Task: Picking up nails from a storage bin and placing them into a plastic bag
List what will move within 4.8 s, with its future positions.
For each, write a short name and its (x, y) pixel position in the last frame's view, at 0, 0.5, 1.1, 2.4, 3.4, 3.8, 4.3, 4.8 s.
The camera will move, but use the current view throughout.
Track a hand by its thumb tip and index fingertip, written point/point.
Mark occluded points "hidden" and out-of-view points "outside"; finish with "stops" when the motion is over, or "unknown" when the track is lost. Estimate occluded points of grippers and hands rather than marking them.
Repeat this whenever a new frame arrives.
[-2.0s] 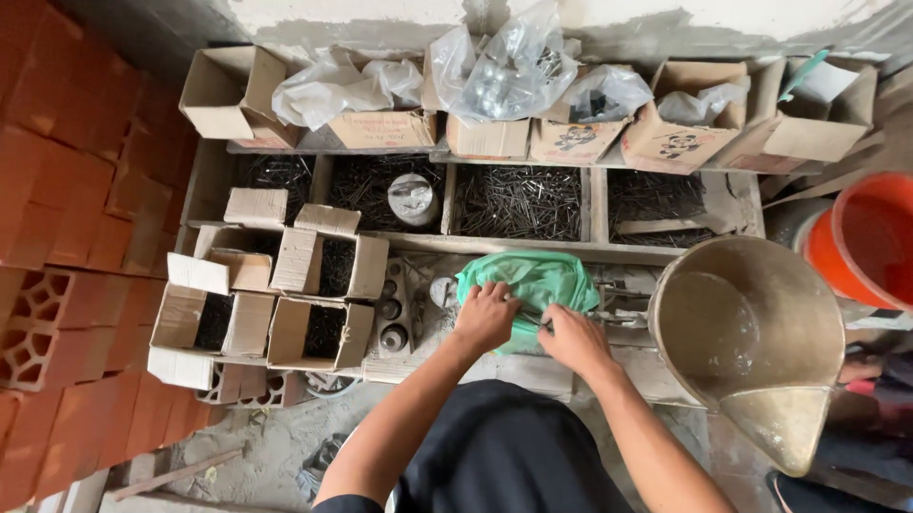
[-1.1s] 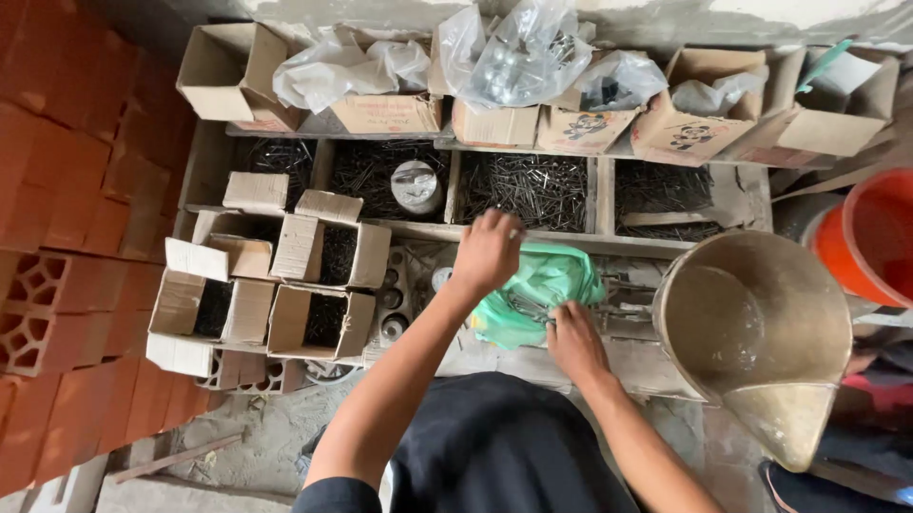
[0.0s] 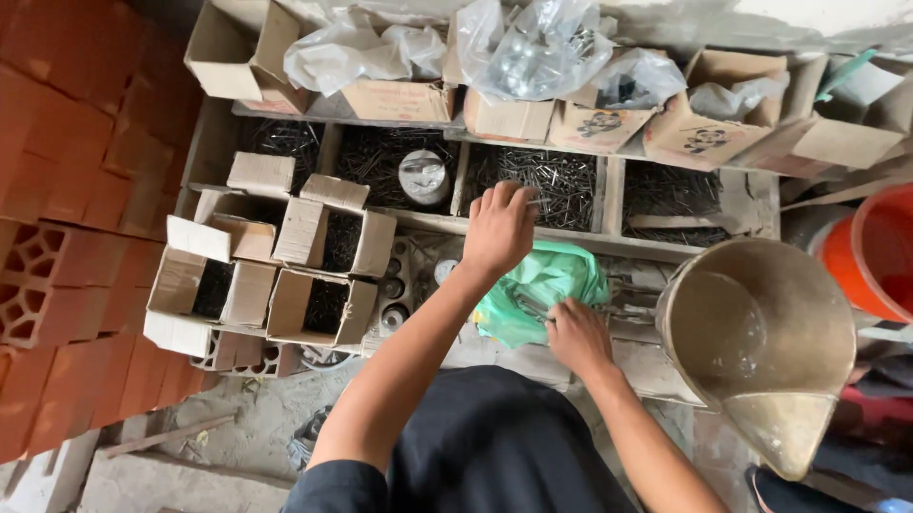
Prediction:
left hand: (535, 214)/(532, 196) (521, 316)/(518, 312) (518, 324)/(519, 319) (514, 327)/(512, 318) (522, 334)/(518, 328) (522, 335)/(518, 331) (524, 337)/(520, 332) (530, 215)/(528, 207)
right hand: (548, 325)/(555, 319) (565, 295)/(568, 290) (543, 312)/(553, 308) (530, 316)/(535, 306) (538, 298)/(544, 295) (529, 320)/(533, 312) (563, 234)/(579, 220) (543, 327)/(546, 305)

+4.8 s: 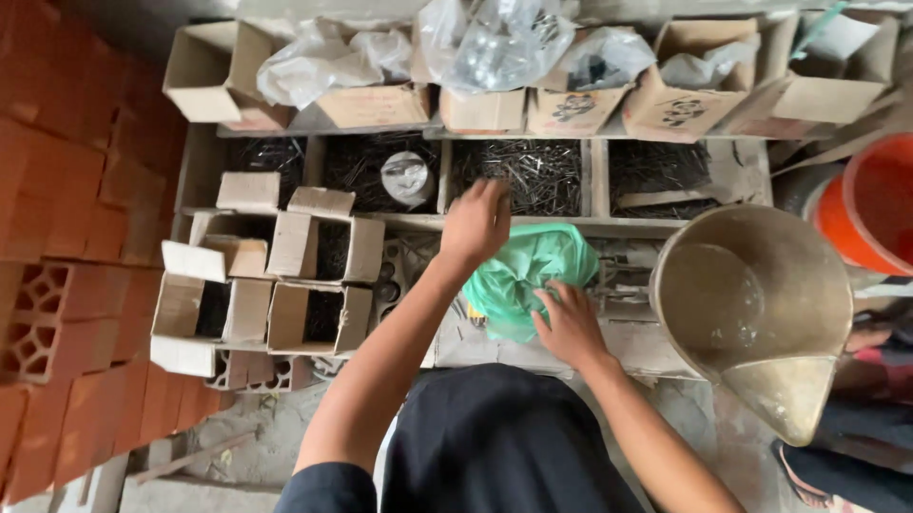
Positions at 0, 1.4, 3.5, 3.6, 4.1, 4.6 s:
green plastic bag: (531, 276) (622, 285) (782, 328) stops
single steel nail: hidden hidden hidden hidden (424, 186) (490, 165)
left hand: (508, 202)/(506, 195) (529, 300)/(527, 274) (163, 232)/(199, 243) (170, 245)/(213, 239) (171, 249)/(215, 234) (254, 232)/(279, 228)
right hand: (534, 313)/(536, 291) (690, 283)/(712, 274) (431, 200)/(433, 199) (436, 194)/(434, 189) (432, 187)/(435, 191) (503, 175)/(497, 178)

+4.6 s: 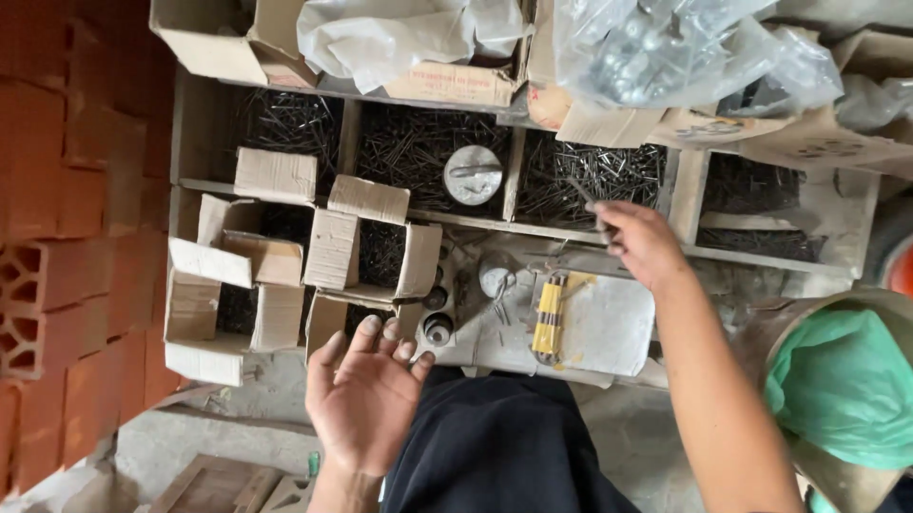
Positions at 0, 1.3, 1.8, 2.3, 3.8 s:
left hand: (338, 333)/(371, 331) (485, 329)/(487, 324) (527, 286)/(529, 290) (518, 286)/(527, 280) (550, 178)/(548, 173)
right hand: (598, 209)/(588, 209) (607, 245)/(604, 239) (583, 243)/(572, 245) (595, 231)/(582, 229) (639, 280)/(652, 292)

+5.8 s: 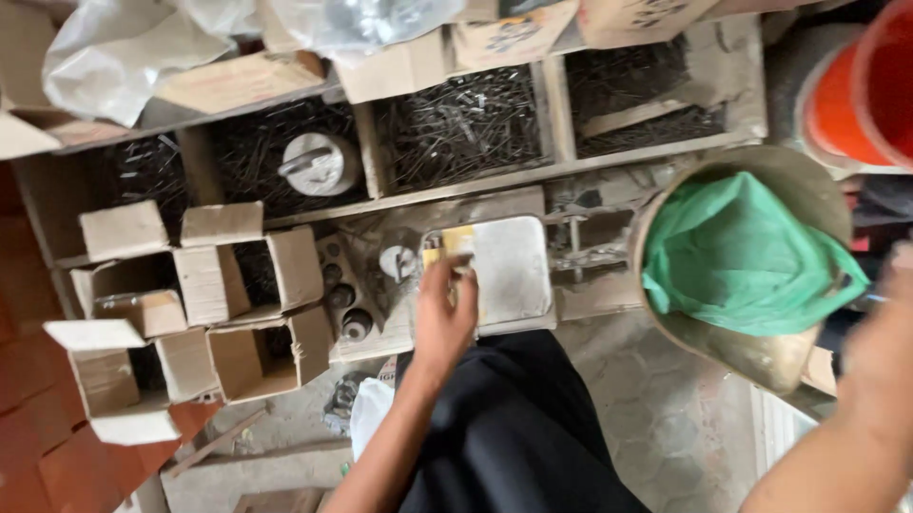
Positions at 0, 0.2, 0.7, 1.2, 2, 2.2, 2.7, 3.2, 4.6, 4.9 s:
green plastic bag: (742, 259) (742, 259) (727, 248) (747, 239) stops
left hand: (469, 275)/(471, 262) (591, 316)/(596, 290) (677, 283)/(664, 266) (574, 394)/(586, 375) (417, 333)/(421, 342) (415, 345)/(418, 331) (394, 258)/(396, 237) (409, 199)/(406, 181) (402, 118)/(396, 119) (401, 117)/(397, 118)
right hand: (904, 250)/(887, 242) (793, 263)/(813, 235) (725, 262)/(732, 207) (740, 269)/(738, 247) (457, 386)/(455, 375) (461, 359)/(458, 354) (441, 179)/(463, 140) (457, 131)/(500, 106) (384, 99)/(462, 61) (371, 104)/(455, 63)

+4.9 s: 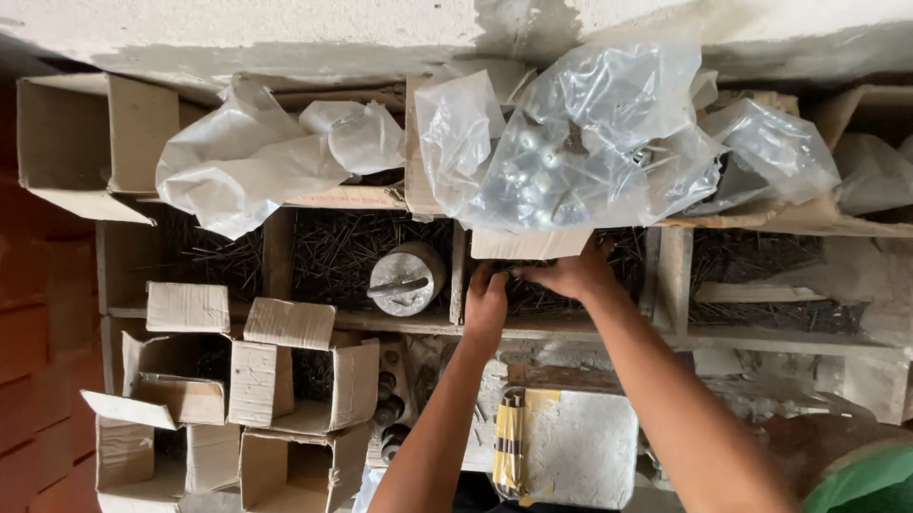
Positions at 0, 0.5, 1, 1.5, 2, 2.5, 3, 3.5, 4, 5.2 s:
handful of steel nails: hidden (522, 272) (523, 271) (511, 270) (525, 279) (599, 319) (629, 384) (614, 403) (565, 390) (568, 472)
left hand: (507, 271)/(497, 259) (500, 269)/(491, 255) (499, 271)/(492, 257) (493, 269)/(487, 256) (491, 276)/(489, 264) (476, 355)/(486, 330) (432, 436)/(446, 396) (421, 471)/(443, 432) (361, 508)/(392, 465) outside/(413, 478)
right hand: (482, 261)/(573, 219) (506, 283)/(550, 258) (507, 276)/(548, 251) (500, 263)/(545, 277) (525, 278)/(542, 261) (602, 286)/(613, 274) (633, 274)/(649, 270) (627, 279)/(631, 275) (622, 269)/(621, 272) (606, 279)/(594, 268)

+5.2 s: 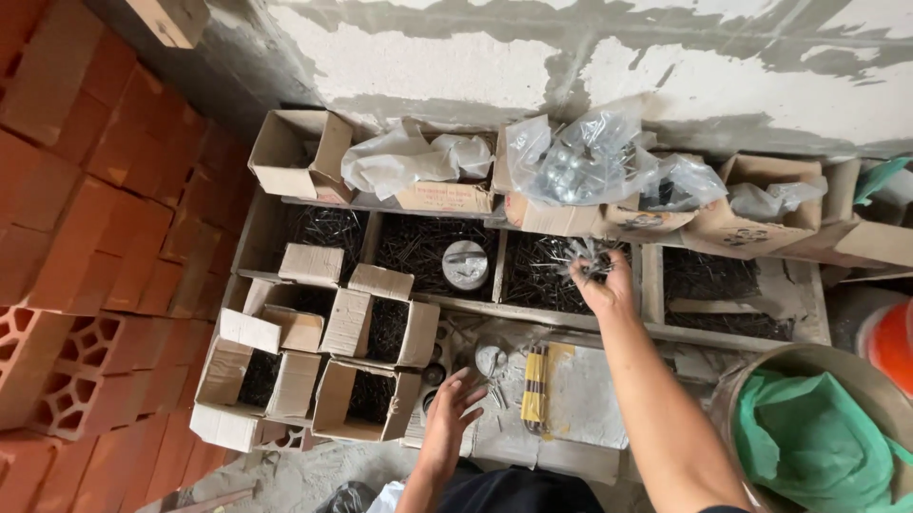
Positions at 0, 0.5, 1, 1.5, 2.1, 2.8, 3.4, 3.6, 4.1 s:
green plastic bag: (816, 439) (816, 439) (816, 439) (816, 439) (796, 436) (791, 438) (812, 434) stops
handful of steel nails: (586, 261) (580, 266) (733, 283) (901, 439) (785, 413) (770, 420) (781, 426) stops
left hand: (455, 385)/(468, 368) (462, 395)/(475, 379) (557, 385)/(570, 374) (811, 436)/(783, 393) (746, 427)/(768, 410) (736, 429)/(751, 382) (781, 436)/(780, 397) (731, 355)/(720, 356) (518, 294)/(516, 287)
right hand: (602, 248)/(594, 248) (590, 249)/(587, 247) (732, 260)/(728, 254) (910, 421)/(904, 408) (764, 412)/(763, 407) (776, 419)/(792, 413) (806, 405)/(837, 392) (783, 344)/(789, 328) (567, 283)/(605, 273)

